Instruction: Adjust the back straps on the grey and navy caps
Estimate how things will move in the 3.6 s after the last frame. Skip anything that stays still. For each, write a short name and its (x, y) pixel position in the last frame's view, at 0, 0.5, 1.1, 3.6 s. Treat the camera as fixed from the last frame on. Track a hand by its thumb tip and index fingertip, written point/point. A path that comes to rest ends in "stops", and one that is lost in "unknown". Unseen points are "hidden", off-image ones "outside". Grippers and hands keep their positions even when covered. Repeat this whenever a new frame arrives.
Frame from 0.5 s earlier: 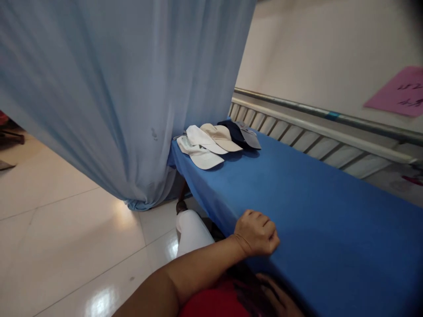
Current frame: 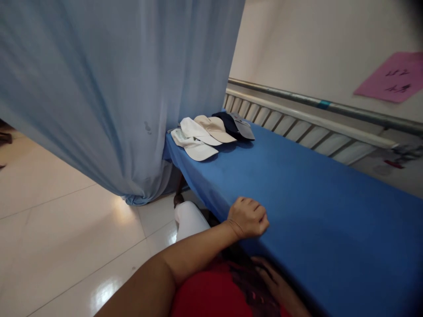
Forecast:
left hand: (265, 214)/(259, 214) (263, 213)/(261, 215) (265, 213)/(264, 214) (274, 211)/(276, 212)

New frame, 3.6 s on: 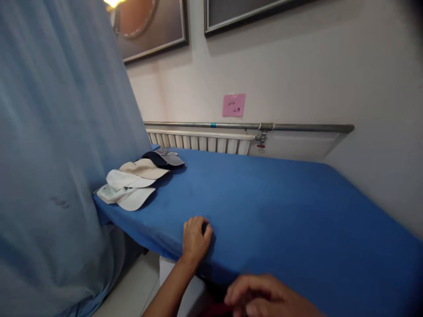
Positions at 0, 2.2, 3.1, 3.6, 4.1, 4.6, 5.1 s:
grey baseball cap: (169, 158) (241, 200) (229, 181) (226, 183) (222, 182) (221, 187) (221, 188)
left hand: (207, 225)/(209, 225) (215, 181)/(213, 172) (227, 196)/(229, 195) (220, 188)/(218, 187) (215, 180)/(213, 180) stops

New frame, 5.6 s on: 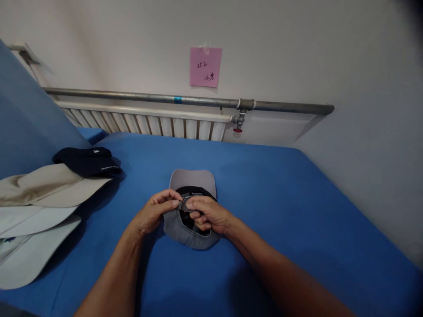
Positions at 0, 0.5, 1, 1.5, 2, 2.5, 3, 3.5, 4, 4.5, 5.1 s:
left hand: (180, 202)/(180, 200) (182, 204)/(181, 203) (181, 203)/(181, 203) (182, 203)/(180, 203) (184, 206)/(182, 206) (182, 215)/(184, 211) (185, 214)/(182, 211) (186, 219)/(185, 215) (186, 219)/(186, 216) (187, 223)/(187, 213) (188, 221)/(190, 214)
right hand: (186, 206)/(192, 206) (183, 206)/(187, 209) (186, 208)/(188, 203) (184, 206)/(183, 201) (187, 199)/(187, 200) (191, 201)/(189, 200) (190, 211)/(190, 211) (190, 215)/(191, 215) (188, 216)/(189, 213) (191, 213)/(192, 211) (191, 212)/(193, 206)

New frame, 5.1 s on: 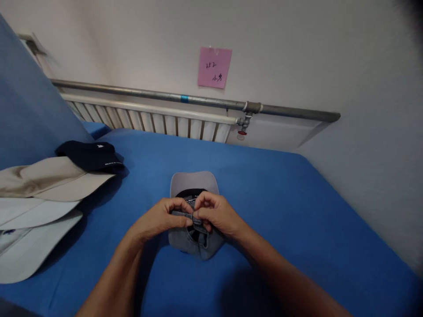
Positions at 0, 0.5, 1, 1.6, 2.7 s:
left hand: (192, 222)/(193, 214) (188, 214)/(186, 205) (185, 208)/(186, 207) (181, 202)/(178, 206) (184, 223)/(185, 216)
right hand: (195, 213)/(198, 207) (190, 216)/(185, 204) (190, 212)/(187, 204) (192, 211)/(190, 204) (201, 217)/(196, 216)

